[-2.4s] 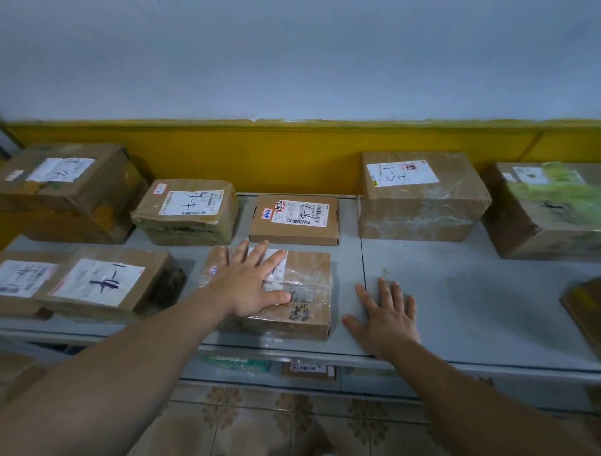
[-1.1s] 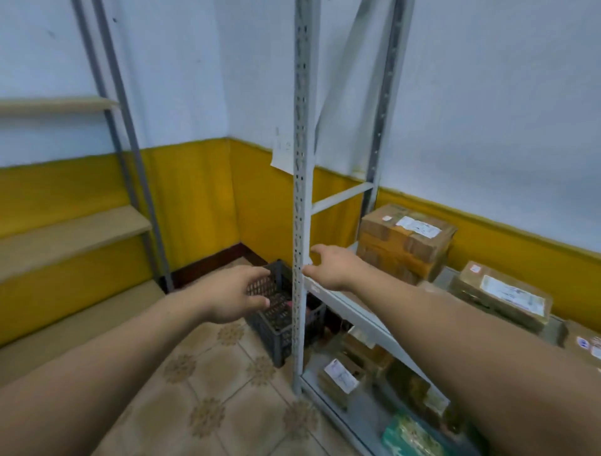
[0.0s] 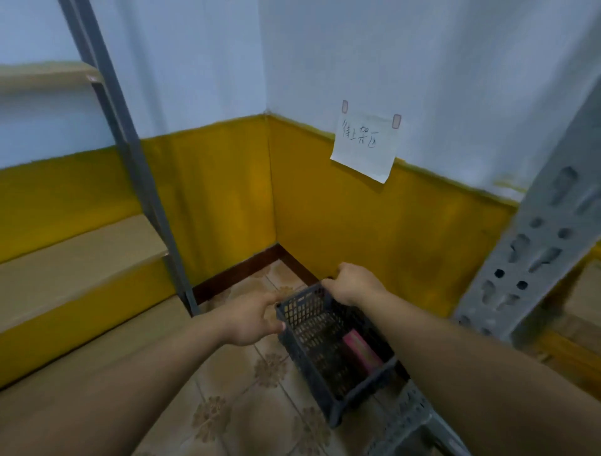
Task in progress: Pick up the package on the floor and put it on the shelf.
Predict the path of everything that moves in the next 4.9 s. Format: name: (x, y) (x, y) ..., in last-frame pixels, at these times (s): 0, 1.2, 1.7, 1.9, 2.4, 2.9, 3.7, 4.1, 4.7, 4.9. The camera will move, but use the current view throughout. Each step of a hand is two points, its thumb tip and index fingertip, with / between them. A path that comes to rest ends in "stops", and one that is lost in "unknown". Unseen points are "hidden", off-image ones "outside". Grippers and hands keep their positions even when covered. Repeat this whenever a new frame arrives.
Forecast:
pink box with shipping label: (362, 351) (362, 351) (362, 351) (362, 351) (351, 353) (342, 365) (331, 350) (338, 323) (374, 259) (372, 238)
left hand: (288, 323)/(288, 294) (322, 274)/(328, 272) (333, 316)/(335, 310) (339, 329)/(340, 323) (339, 338)/(340, 334) (332, 352)/(334, 352) (331, 322)/(335, 324) (339, 302)/(344, 299) (365, 248)/(369, 231) (364, 221)/(366, 202)
right hand: (321, 277)/(340, 268) (367, 288)/(367, 299) (361, 330)/(364, 338) (359, 346)/(369, 347) (356, 362)/(370, 360) (344, 372)/(363, 370) (335, 350)/(338, 356) (340, 324)/(351, 325) (375, 257)/(389, 258) (375, 237)/(389, 235)

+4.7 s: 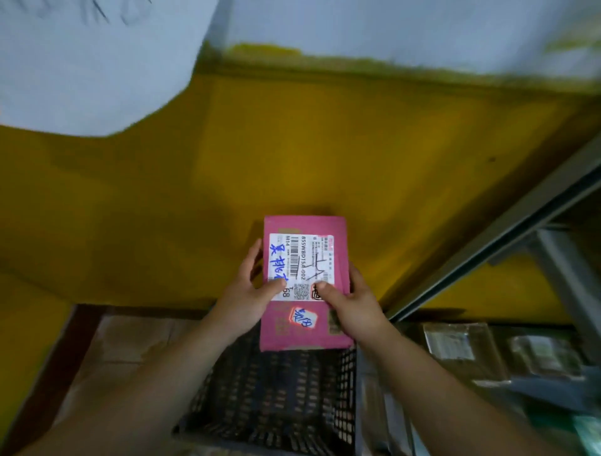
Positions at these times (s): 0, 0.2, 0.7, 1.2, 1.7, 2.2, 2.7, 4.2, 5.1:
pink box with shipping label: (306, 283) (299, 265) (331, 148) hidden hidden hidden hidden outside outside
left hand: (283, 277)/(259, 235) (264, 245)/(228, 191) (215, 169)/outside unknown
right hand: (314, 285)/(327, 262) (312, 266)/(327, 239) (361, 131)/(434, 81) unknown

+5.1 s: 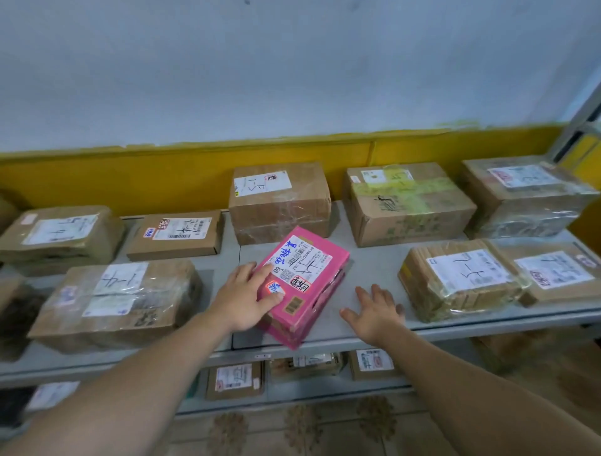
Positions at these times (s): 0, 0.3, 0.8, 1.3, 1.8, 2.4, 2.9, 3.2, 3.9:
pink box with shipping label: (297, 282) (296, 286) (285, 288) (283, 286) (294, 287) (301, 298) (305, 293) stops
left hand: (283, 292)/(268, 260) (328, 298)/(290, 256) (299, 305)/(287, 252) (307, 283)/(276, 246) (329, 271)/(297, 238) (337, 292)/(314, 250) (321, 278)/(305, 242) (306, 269)/(295, 230) outside
right hand: (341, 305)/(358, 284) (342, 307)/(358, 283) (353, 275)/(364, 264) (413, 256)/(432, 240) (412, 257)/(432, 241) (412, 257)/(431, 240) (413, 255)/(434, 236) (374, 243)/(397, 221) outside

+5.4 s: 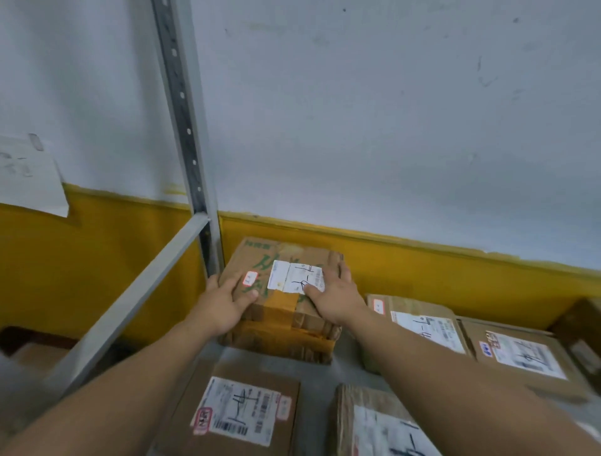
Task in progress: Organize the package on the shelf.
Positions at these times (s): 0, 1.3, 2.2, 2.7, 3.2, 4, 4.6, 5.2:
taped cardboard box with large white label: (385, 425) (385, 425) (385, 425) (385, 425) (386, 447) outside outside outside
small cardboard box wrapped in yellowish tape: (418, 334) (418, 334) (418, 334) (418, 334) (418, 334) (418, 334) (410, 338) (395, 342)
left hand: (254, 287)/(240, 267) (228, 328)/(188, 291) (218, 426)/(202, 379) (222, 413)/(213, 367) outside/(339, 391) outside/(351, 395) (404, 428)/(367, 375) (407, 432)/(366, 381)
right hand: (304, 283)/(326, 258) (307, 282)/(325, 264) (263, 415)/(288, 381) (278, 383)/(299, 348) (400, 428)/(413, 396) (414, 428)/(428, 385) (414, 342)/(420, 312) (397, 353)/(398, 326)

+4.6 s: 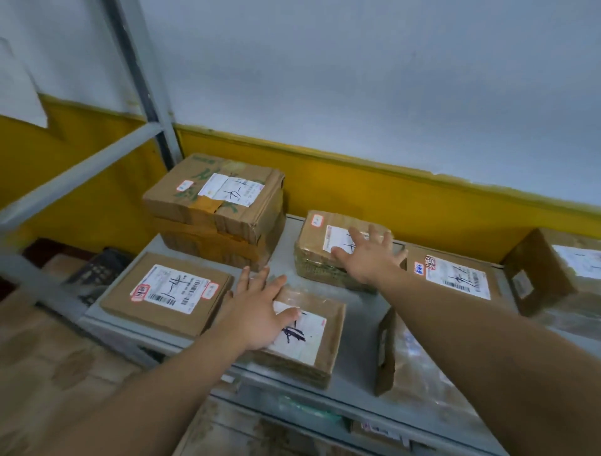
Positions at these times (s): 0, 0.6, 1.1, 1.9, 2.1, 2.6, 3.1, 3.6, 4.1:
small cardboard box wrapped in yellowish tape: (342, 250) (328, 252) stops
clear-taped cardboard box marked 1-4: (427, 371) (427, 371) (427, 371) (461, 377) (460, 380) (456, 382) (464, 380) (471, 379) (471, 379)
small flat cardboard box with blue sticker: (453, 279) (453, 279) (453, 279) (453, 279) (453, 279) (453, 279) (453, 279) (443, 277) (435, 275)
left hand: (298, 306)/(284, 269) (299, 308)/(283, 275) (311, 309)/(300, 273) (344, 331)/(342, 292) (344, 327)/(343, 290) (403, 338)/(385, 296) (439, 356)/(417, 308) (457, 350)/(428, 303) (455, 350)/(427, 305)
right hand: (334, 246)/(351, 225) (318, 256)/(331, 238) (383, 277)/(406, 263) (430, 337)/(445, 305) (430, 342)/(444, 308) (448, 311)/(464, 288) (448, 316)/(454, 304) (442, 291)/(449, 267) (439, 289)/(444, 269)

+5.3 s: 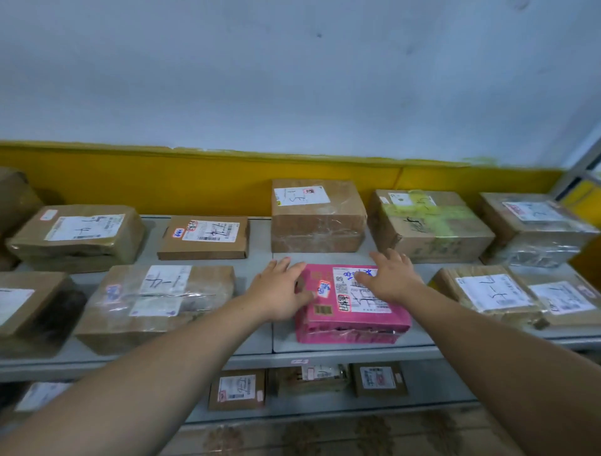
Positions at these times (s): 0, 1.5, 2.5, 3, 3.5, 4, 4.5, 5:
left hand: (319, 291)/(304, 256) (339, 285)/(324, 257) (336, 283)/(321, 254) (305, 227)/(278, 201) (307, 232)/(284, 213) (324, 225)/(302, 202) (429, 266)/(413, 236) (476, 293)/(446, 268)
right hand: (354, 272)/(371, 250) (339, 227)/(352, 204) (333, 223)/(331, 204) (330, 203)/(333, 195) (337, 216)/(340, 203) (350, 199)/(355, 190) (459, 243)/(469, 235) (492, 277)/(491, 262)

